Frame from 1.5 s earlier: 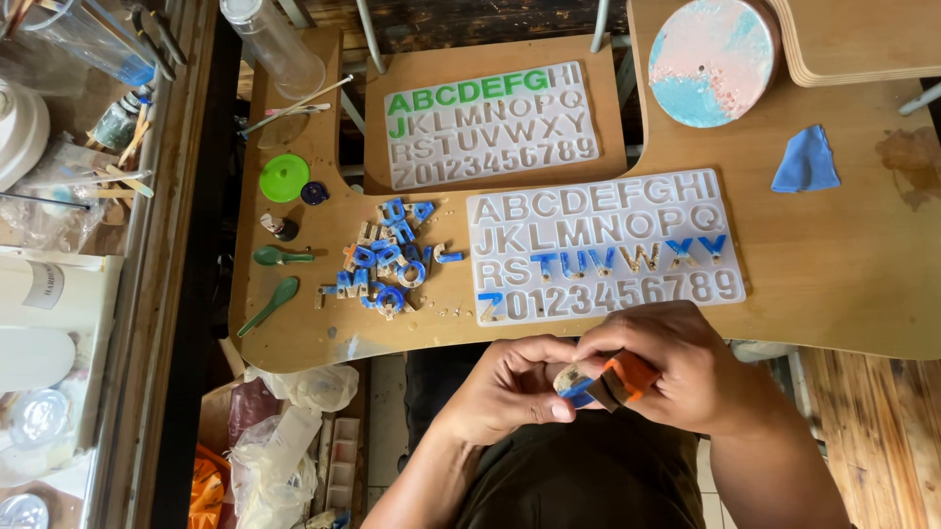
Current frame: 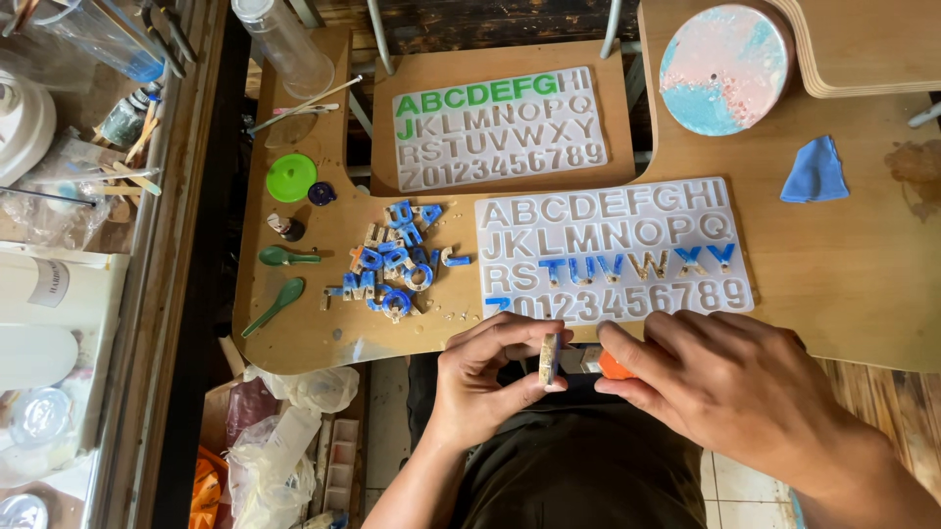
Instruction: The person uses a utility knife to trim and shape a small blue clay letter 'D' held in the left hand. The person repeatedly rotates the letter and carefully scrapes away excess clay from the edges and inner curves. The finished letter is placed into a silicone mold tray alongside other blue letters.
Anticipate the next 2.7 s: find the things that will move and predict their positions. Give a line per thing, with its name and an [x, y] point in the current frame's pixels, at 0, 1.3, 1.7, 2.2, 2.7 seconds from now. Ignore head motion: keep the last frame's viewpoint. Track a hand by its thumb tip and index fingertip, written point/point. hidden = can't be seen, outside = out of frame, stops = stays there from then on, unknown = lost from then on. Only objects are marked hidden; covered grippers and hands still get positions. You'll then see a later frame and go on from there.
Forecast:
small blue and beige letter: [550, 360] [569, 356] [561, 352] [560, 349] [568, 364]
orange utility knife: [610, 363] [613, 432] [644, 406] [653, 375] [628, 381]
left hand: [563, 381]/[555, 327] [555, 387]/[579, 355] [535, 370]/[583, 354] [566, 379]/[578, 330] [577, 389]/[579, 331]
right hand: [601, 382]/[610, 334] [586, 384]/[576, 374] [581, 382]/[604, 372] [605, 380]/[618, 341] [628, 401]/[616, 354]

